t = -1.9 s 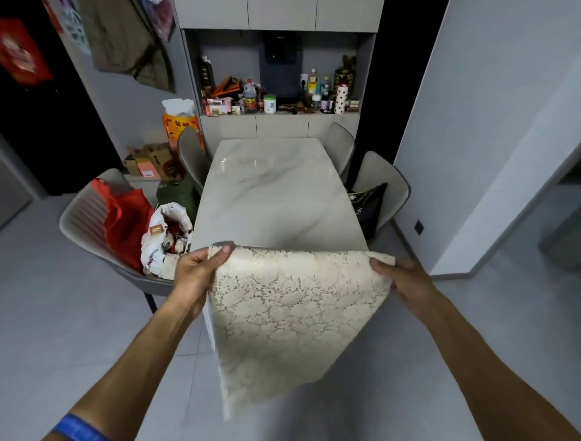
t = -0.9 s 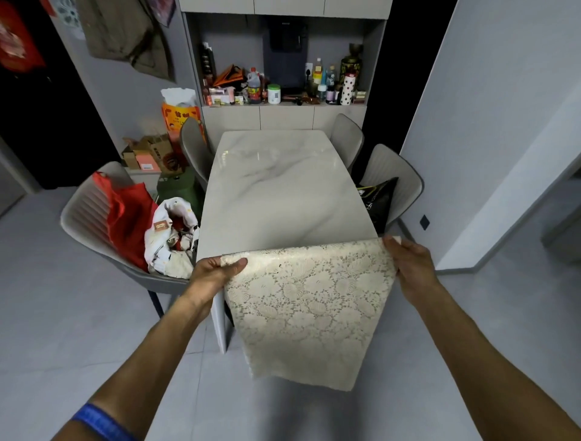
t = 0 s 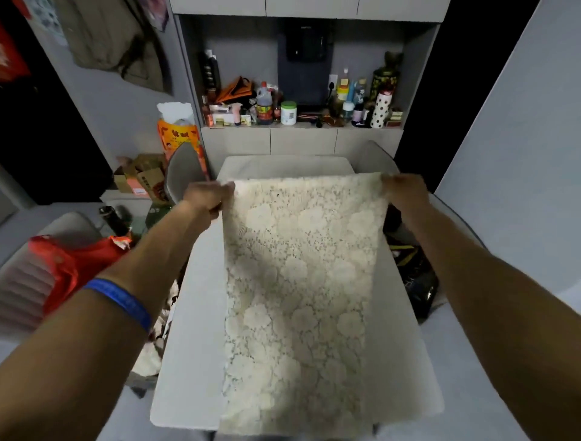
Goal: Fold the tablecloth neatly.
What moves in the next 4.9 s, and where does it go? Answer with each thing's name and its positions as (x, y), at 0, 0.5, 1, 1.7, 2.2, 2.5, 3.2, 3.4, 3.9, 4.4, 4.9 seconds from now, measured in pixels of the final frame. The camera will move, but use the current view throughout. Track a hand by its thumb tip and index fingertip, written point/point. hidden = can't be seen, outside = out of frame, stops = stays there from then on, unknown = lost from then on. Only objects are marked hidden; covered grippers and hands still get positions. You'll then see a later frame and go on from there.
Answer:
cream lace tablecloth: (298, 300) (289, 164) (278, 277) (276, 291) (274, 297) (271, 296) (271, 299) (271, 300) (273, 315) (271, 303) (273, 303)
left hand: (234, 175)/(234, 183) (217, 170)/(220, 177) (230, 334)/(228, 338) (225, 366)/(212, 371) (224, 371)/(213, 385) (223, 365)/(216, 377) (220, 381)/(217, 387) (222, 380)/(215, 384) (213, 395)/(210, 383) (214, 305)/(217, 319) (224, 348)/(218, 355)
right hand: (383, 165)/(379, 178) (362, 173)/(359, 172) (327, 334)/(335, 340) (331, 348)/(333, 352) (332, 350)/(332, 356) (331, 337)/(332, 346) (334, 359)/(335, 361) (333, 358)/(336, 360) (339, 381)/(346, 377) (330, 299)/(327, 305) (320, 330)/(326, 333)

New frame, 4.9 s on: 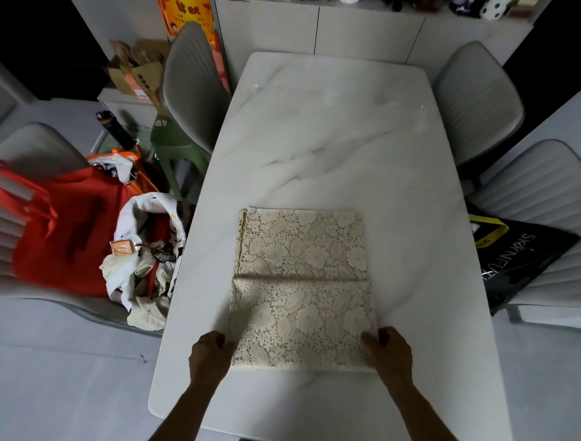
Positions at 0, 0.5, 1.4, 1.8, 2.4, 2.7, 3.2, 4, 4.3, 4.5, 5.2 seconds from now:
cream lace tablecloth: (303, 289) (305, 295) (305, 326) (309, 327) (310, 310) (327, 284) (345, 259) (336, 285) stops
left hand: (236, 340)/(228, 353) (238, 358)/(229, 362) (225, 387)/(223, 365) (212, 283)/(225, 286) (241, 328)/(232, 314) (254, 312)/(251, 300) (270, 312)/(276, 306) (328, 325)/(323, 329) (306, 322)/(312, 317) (305, 314)/(314, 307) (305, 293)/(312, 286)
right hand: (363, 333)/(371, 340) (371, 347)/(374, 346) (379, 389)/(385, 378) (406, 322)/(396, 329) (367, 329)/(369, 327) (383, 287)/(383, 261) (360, 349)/(339, 326) (363, 392)/(357, 350) (350, 389)/(344, 348) (349, 382)/(348, 342) (354, 350)/(358, 317)

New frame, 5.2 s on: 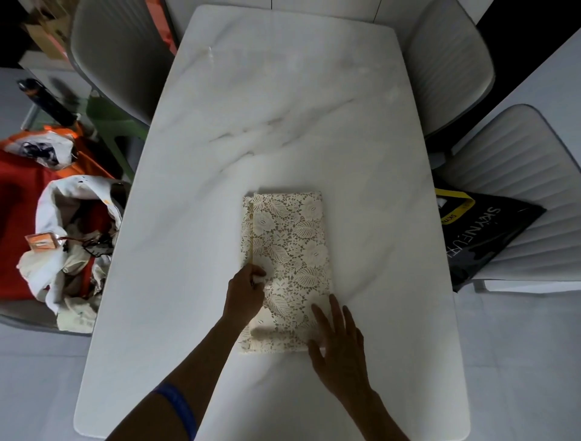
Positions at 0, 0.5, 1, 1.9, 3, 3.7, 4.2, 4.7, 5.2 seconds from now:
cream lace tablecloth: (287, 270) (286, 271) (290, 305) (290, 320) (289, 311) (285, 304) (288, 303) stops
left hand: (256, 284)/(264, 276) (254, 344)/(258, 317) (216, 392)/(249, 348) (246, 421)/(261, 388) (249, 379)/(253, 343) (248, 326)/(232, 349) (271, 294)/(264, 300) (261, 295)/(256, 288) (275, 283)/(265, 275)
right hand: (308, 344)/(314, 307) (304, 350)/(309, 320) (330, 413)/(314, 359) (313, 413)/(312, 395) (328, 329)/(326, 340) (317, 309)/(321, 308) (312, 328)/(318, 304) (320, 318)/(324, 315) (322, 319)/(325, 313)

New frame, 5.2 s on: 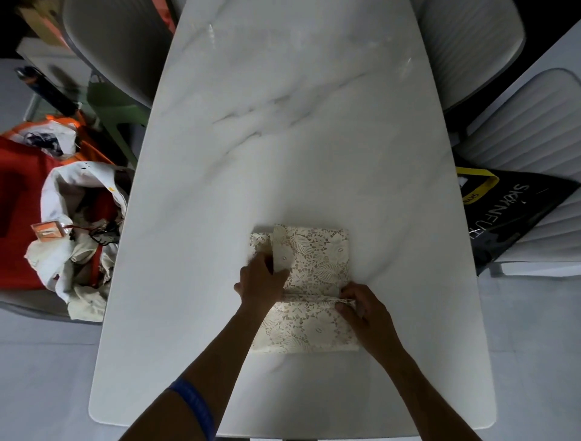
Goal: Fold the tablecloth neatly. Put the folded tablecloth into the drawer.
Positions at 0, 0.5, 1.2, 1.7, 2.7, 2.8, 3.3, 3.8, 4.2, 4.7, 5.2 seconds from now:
cream lace tablecloth: (304, 291) (305, 292) (296, 291) (295, 289) (289, 314) (289, 311) (291, 308) (309, 320) outside hidden hidden
left hand: (288, 268)/(277, 260) (293, 270)/(282, 270) (281, 311)/(276, 294) (261, 294)/(270, 293) (249, 303)/(240, 322) (250, 302)/(242, 320) (269, 299)/(254, 305) (252, 306)/(251, 302) outside unknown
right hand: (339, 305)/(342, 298) (338, 307)/(339, 301) (331, 293)/(336, 292) (326, 348)/(311, 315) (321, 302)/(322, 281) (292, 316)/(291, 290) (283, 316)/(285, 285) (364, 288)/(348, 281) (213, 358)/(224, 331) outside unknown

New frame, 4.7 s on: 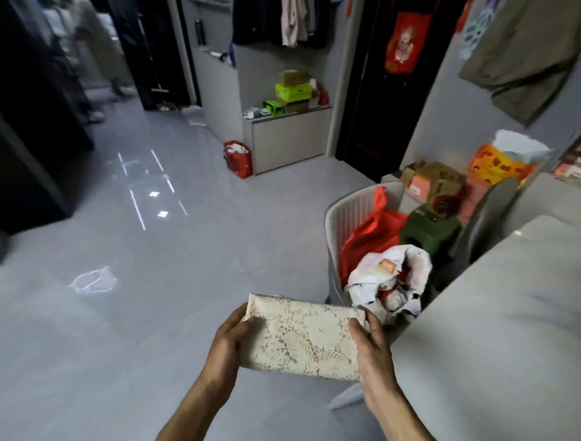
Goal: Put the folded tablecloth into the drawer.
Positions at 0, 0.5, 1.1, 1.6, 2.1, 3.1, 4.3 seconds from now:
cream lace tablecloth: (304, 337) outside outside outside outside outside outside
left hand: (246, 323)/(249, 303) outside outside outside outside outside outside
right hand: (337, 317)/(345, 301) (34, 310)/(22, 280) outside outside outside outside outside

